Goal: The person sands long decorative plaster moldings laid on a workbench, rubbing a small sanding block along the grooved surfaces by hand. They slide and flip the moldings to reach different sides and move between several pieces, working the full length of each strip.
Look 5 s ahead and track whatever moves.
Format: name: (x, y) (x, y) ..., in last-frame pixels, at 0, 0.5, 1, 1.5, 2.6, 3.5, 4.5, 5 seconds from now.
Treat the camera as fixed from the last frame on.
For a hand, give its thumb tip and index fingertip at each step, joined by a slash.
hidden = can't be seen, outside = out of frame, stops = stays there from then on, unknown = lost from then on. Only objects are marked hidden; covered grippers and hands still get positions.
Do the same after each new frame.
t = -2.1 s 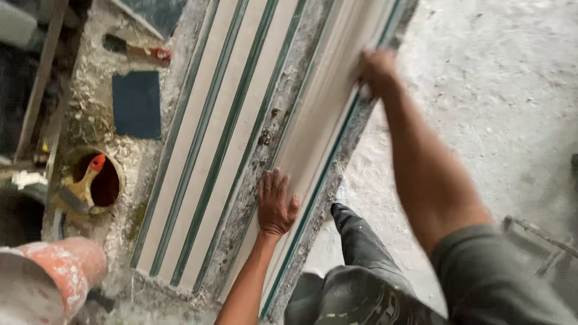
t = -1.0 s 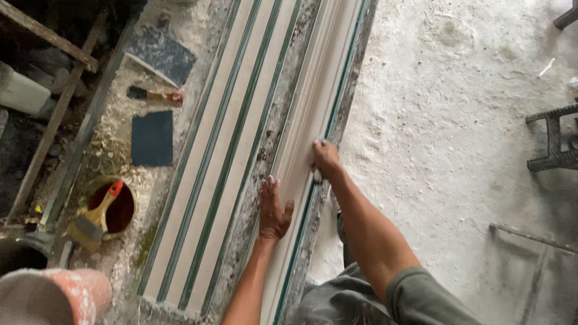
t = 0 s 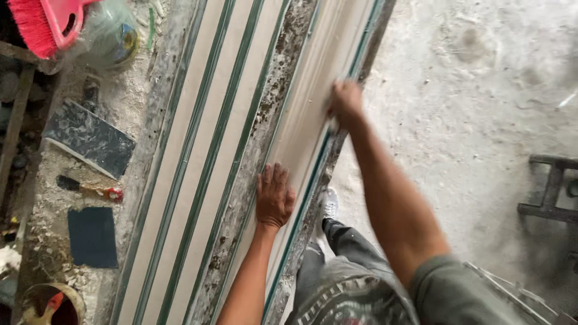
small hand scraper with dark handle: (333, 116) (334, 106) outside (345, 91) outside outside outside outside
left hand: (291, 189)/(286, 169) (306, 156)/(292, 135) (330, 77)/(314, 58) (326, 80)/(314, 65) outside outside outside outside
right hand: (332, 76)/(330, 99) (332, 69)/(329, 84) outside (349, 51)/(348, 60) outside outside outside outside

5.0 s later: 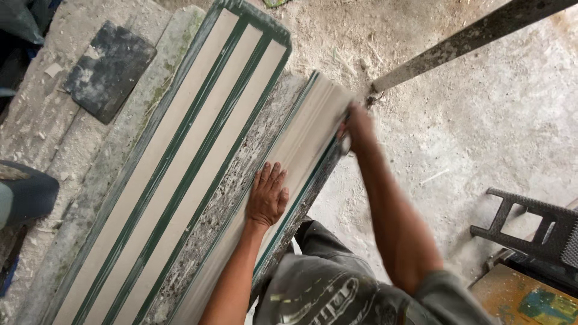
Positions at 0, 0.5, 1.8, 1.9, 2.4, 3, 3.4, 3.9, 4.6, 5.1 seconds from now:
small hand scraper with dark handle: (346, 135) (342, 130) (338, 148) (316, 182) (401, 104) (346, 172) (380, 186) (347, 135) (302, 148) (286, 152)
left hand: (285, 189)/(284, 172) (283, 188)/(282, 170) (285, 183)/(284, 165) (285, 182)/(285, 165) (287, 180)/(287, 164) (286, 179)/(286, 162) (288, 169)/(287, 154) (276, 165)/(277, 155) (320, 161)/(317, 159) (275, 203)/(263, 204)
right hand: (350, 110)/(339, 121) (346, 103)/(337, 110) (348, 132)/(340, 135) (331, 163)/(323, 166) (400, 82)/(392, 90) (346, 172)/(342, 167) (373, 186)/(374, 168) (345, 142)/(333, 131) (307, 155)/(298, 152) (294, 157)/(283, 152)

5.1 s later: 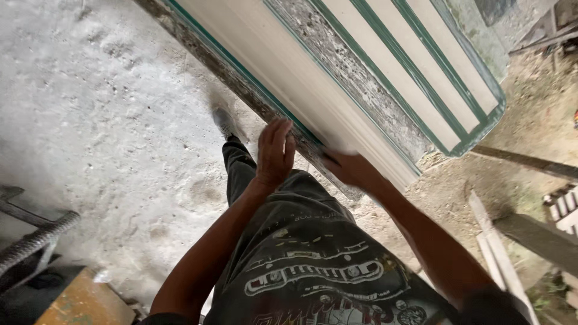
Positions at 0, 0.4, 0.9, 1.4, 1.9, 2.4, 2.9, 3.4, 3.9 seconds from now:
small hand scraper with dark handle: (327, 155) (337, 162) (238, 51) (277, 93) outside outside outside outside outside
left hand: (289, 139)/(288, 124) (282, 128)/(277, 111) (223, 83)/(211, 66) (206, 59)/(197, 43) (127, 5)/outside outside outside outside outside
right hand: (323, 164)/(324, 150) (332, 165)/(331, 155) (196, 30)/(208, 38) (236, 69)/(249, 65) outside outside outside outside outside

